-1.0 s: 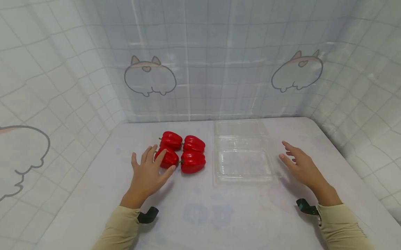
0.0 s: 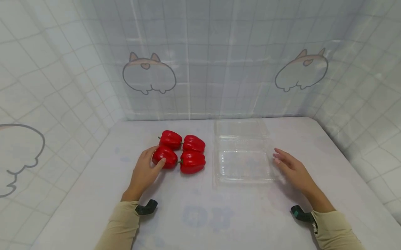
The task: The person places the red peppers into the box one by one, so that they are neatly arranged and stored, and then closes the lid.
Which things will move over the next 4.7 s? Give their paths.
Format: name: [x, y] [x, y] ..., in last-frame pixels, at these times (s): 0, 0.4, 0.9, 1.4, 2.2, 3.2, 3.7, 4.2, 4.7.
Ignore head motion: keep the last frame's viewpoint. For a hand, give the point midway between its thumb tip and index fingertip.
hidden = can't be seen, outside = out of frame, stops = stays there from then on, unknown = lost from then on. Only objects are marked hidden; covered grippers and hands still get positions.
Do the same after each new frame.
red bell pepper: [165, 157] [164, 157] [163, 157] [164, 158] [158, 151] [180, 139] [197, 137] [209, 139] [218, 139]
left hand: [155, 154] [154, 154] [154, 154] [158, 158] [151, 150] [173, 135] [190, 135] [204, 136] [212, 137]
right hand: [271, 155] [269, 158] [268, 159] [268, 159] [265, 159] [265, 162] stops

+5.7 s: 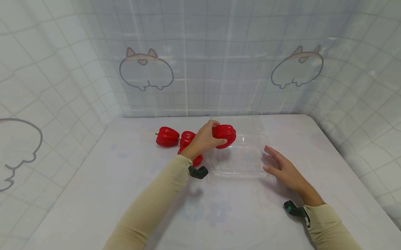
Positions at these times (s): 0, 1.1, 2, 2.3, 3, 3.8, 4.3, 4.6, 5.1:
red bell pepper: [224, 136] [228, 142] [229, 145] stops
left hand: [218, 134] [225, 142] [226, 145] [226, 144] [225, 145] [224, 146] [224, 145] [224, 146] [217, 144]

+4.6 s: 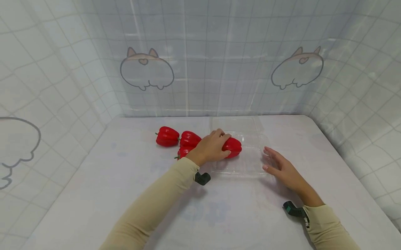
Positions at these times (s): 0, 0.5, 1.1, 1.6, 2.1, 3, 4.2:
left hand: [224, 146] [218, 144] [194, 144] [183, 148] [184, 152] [183, 153] [181, 156]

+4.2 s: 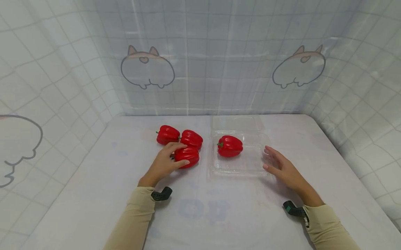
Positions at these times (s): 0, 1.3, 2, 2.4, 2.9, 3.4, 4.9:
red bell pepper: [187, 157] [190, 153] [195, 145] [207, 141] [221, 136] [230, 138] [250, 139]
left hand: [182, 155] [181, 149] [185, 142] [197, 136] [212, 131] [223, 135] [245, 134]

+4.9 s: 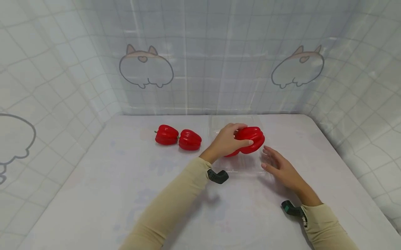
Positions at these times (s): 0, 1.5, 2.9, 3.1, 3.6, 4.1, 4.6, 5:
left hand: [245, 135] [253, 140] [250, 144] [250, 144] [249, 143] [236, 141] [228, 146] [227, 145]

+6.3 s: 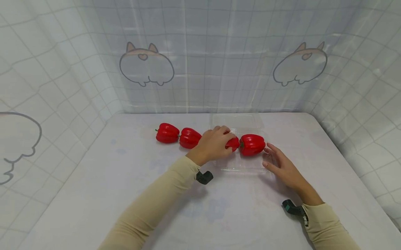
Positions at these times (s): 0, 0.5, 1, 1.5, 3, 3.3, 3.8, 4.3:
left hand: [228, 145] [229, 148] [226, 146] [226, 144] [225, 144] [225, 144] [223, 142] [208, 139]

